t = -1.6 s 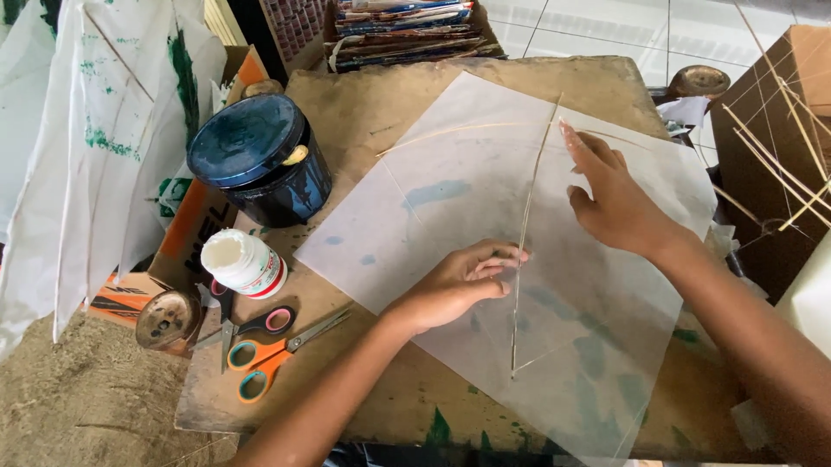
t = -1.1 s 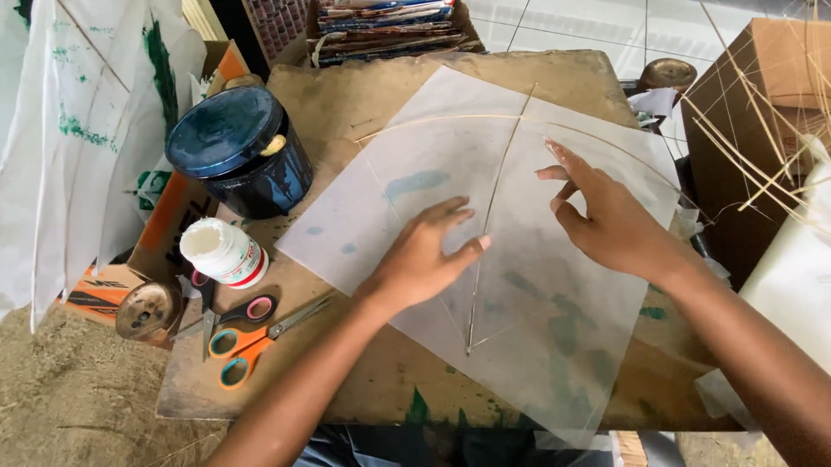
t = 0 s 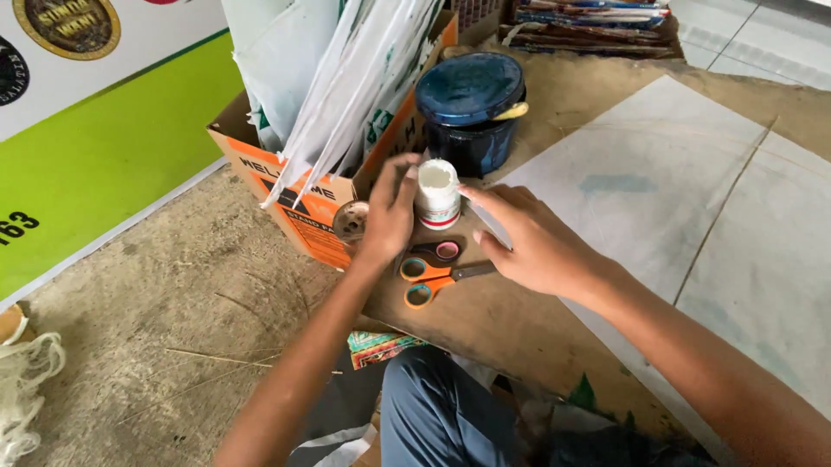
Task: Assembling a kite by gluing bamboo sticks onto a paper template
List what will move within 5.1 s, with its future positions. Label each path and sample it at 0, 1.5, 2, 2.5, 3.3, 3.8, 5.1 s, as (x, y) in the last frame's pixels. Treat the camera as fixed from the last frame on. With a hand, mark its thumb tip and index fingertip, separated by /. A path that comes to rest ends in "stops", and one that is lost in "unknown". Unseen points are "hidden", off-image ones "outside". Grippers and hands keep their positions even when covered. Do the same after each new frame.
white glue jar with red label: (438, 195) (524, 228) (526, 229) (513, 211) (472, 198) stops
bamboo kite frame with string: (701, 249) (701, 249) (701, 249) (701, 249) (701, 249) (689, 237) (694, 300)
left hand: (410, 169)/(418, 155) (524, 249)/(546, 218) (524, 249)/(546, 218) (522, 236)/(523, 184) (614, 204)/(616, 183) (716, 208)/(697, 204) (704, 246)/(701, 235)
right hand: (478, 230)/(455, 187) (548, 295)/(527, 246) (539, 301)/(519, 244) (562, 266)/(537, 219) (796, 220)/(773, 152) (814, 232)/outside (770, 253)/(725, 211)

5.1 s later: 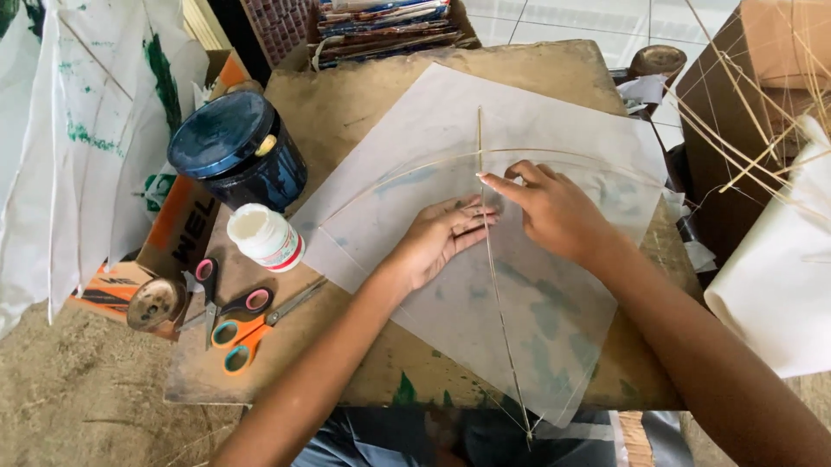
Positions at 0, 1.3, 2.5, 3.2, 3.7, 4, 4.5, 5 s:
bamboo kite frame with string: (491, 259) (490, 251) (488, 249) stops
left hand: (473, 212)/(481, 200) (472, 217)/(481, 200) (466, 218)/(482, 196) (463, 220)/(480, 195) (463, 219)/(478, 193) (443, 209)/(458, 187) (429, 204)/(449, 180) (439, 203)/(458, 187)
right hand: (531, 198)/(483, 175) (526, 172)/(476, 158) (517, 182)/(470, 169) (519, 187)/(473, 180) (523, 183)/(484, 160) (520, 194)/(477, 181) (511, 205)/(465, 205) (527, 217)/(480, 209)

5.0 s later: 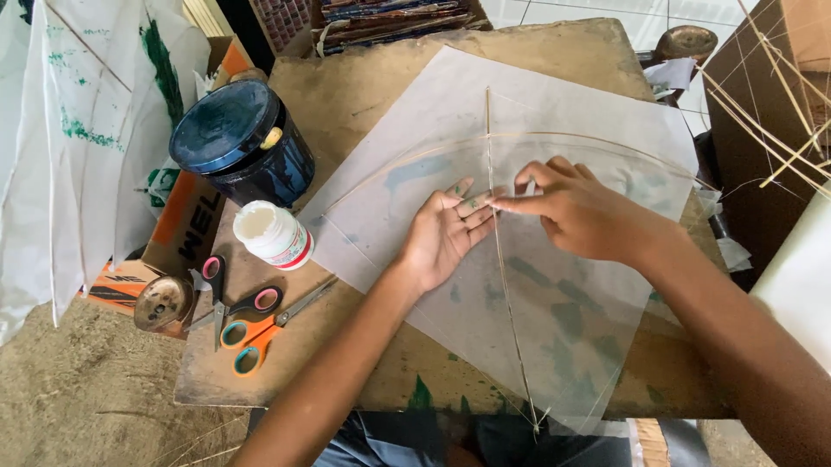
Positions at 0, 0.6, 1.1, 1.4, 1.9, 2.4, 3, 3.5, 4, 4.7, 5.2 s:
bamboo kite frame with string: (499, 244) (499, 264) (508, 264) (505, 262) (504, 262) (505, 262) (535, 284) (537, 282) (545, 295) (534, 285) (542, 285)
left hand: (454, 199)/(472, 180) (458, 197)/(472, 177) (458, 197)/(485, 181) (468, 198)/(482, 185) (451, 166)/(440, 128) (447, 167)/(446, 161) (462, 192)/(462, 189) (468, 183)/(464, 186) (451, 183)/(471, 195) (429, 191)/(465, 185) (431, 196)/(467, 185)
right hand: (548, 213)/(497, 205) (561, 261)/(490, 280) (557, 275)/(509, 279) (531, 236)/(490, 220) (542, 171)/(524, 142) (543, 174)/(525, 145) (563, 187)/(508, 175) (570, 181)/(515, 161) (563, 207)/(527, 168) (556, 191)/(534, 169) (551, 203)/(519, 166)

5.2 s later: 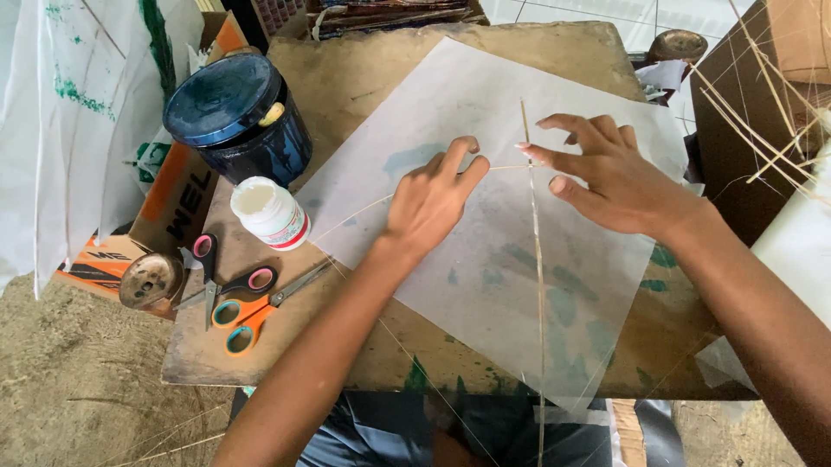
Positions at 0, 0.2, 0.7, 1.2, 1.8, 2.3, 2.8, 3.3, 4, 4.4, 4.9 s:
bamboo kite frame with string: (540, 270) (541, 273) (536, 279) (537, 268) (537, 275) (553, 264) (565, 268) (554, 268) (563, 267) (544, 248) (542, 179)
left hand: (433, 179)/(470, 169) (437, 178)/(472, 173) (433, 178)/(468, 173) (427, 176)/(462, 165) (427, 173)/(463, 164) (427, 177)/(462, 165) (452, 166)/(473, 170) (427, 176)/(462, 165) (426, 180)/(464, 167) (426, 160)/(450, 160) (431, 103)/(442, 107)
right hand: (554, 187)/(522, 152) (546, 158)/(520, 144) (506, 121)/(507, 133) (540, 110)/(529, 114) (525, 116)/(499, 130) (542, 177)/(522, 146) (512, 110)/(521, 127) (518, 142)/(517, 134) (506, 128)/(504, 149) (604, 33)/outside outside

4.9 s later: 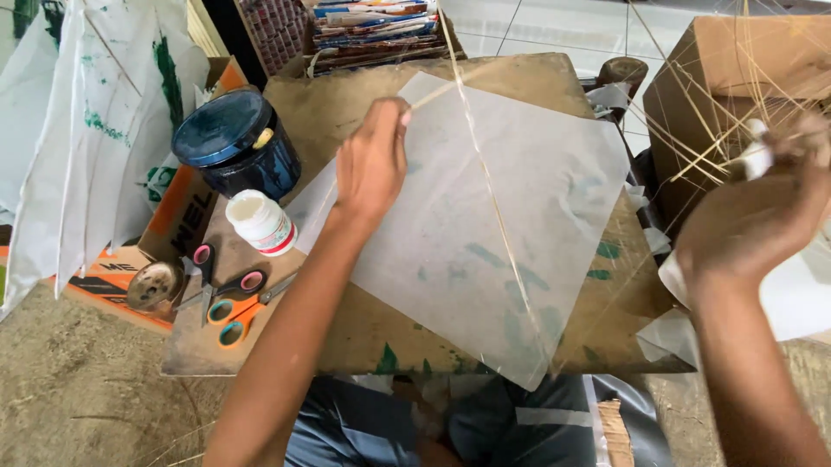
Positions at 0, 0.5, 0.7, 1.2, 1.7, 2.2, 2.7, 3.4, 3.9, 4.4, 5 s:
bamboo kite frame with string: (488, 182) (473, 175) (467, 176) (469, 181) (463, 173) (453, 159) (442, 203) (464, 225) (460, 242) (455, 241) (451, 237)
left hand: (393, 122)/(401, 124) (384, 78)/(386, 77) (373, 76)/(381, 75) (370, 78)/(377, 70) (366, 71)/(375, 61) (380, 77)/(375, 95) (394, 92)/(374, 122) (415, 130)/(397, 148) (434, 144)/(426, 131) (457, 177)/(459, 155) (447, 180)/(456, 156)
right hand: (810, 149)/(800, 141) (535, 255)/(496, 226) (528, 273)/(476, 237) (501, 281)/(462, 260) (490, 270)/(462, 252) (484, 260)/(464, 245) (657, 141)/(657, 133) (577, 160)/(586, 132) (480, 152)/(466, 127) (474, 158)/(469, 123) (475, 158)/(472, 127)

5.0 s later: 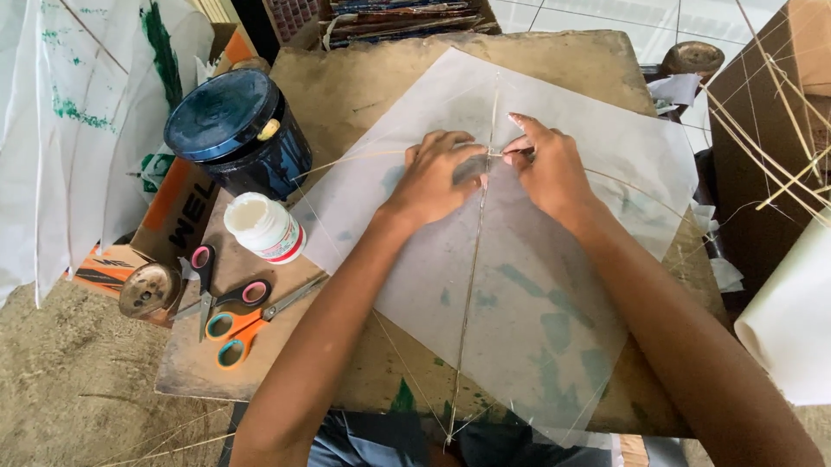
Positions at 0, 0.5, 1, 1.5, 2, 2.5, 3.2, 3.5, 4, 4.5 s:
bamboo kite frame with string: (476, 246) (477, 244) (497, 220) (508, 228) (510, 210) (508, 224) (457, 127) (543, 88) (529, 67) (530, 112)
left hand: (476, 183)/(489, 155) (468, 175)/(478, 151) (481, 153)/(493, 120) (476, 233)/(475, 212) (472, 450)/(469, 381) (401, 331)/(445, 329) (424, 169)/(449, 156) (474, 195)/(461, 150) (505, 249)/(485, 198) (436, 314)/(436, 281)
right hand: (510, 157)/(509, 120) (515, 157)/(513, 123) (551, 135)/(547, 97) (574, 132)/(561, 88) (584, 142)/(568, 101) (549, 120)/(558, 74) (617, 244)/(604, 195) (594, 103)/(631, 20) (532, 116)/(563, 37) (548, 189)/(548, 135)

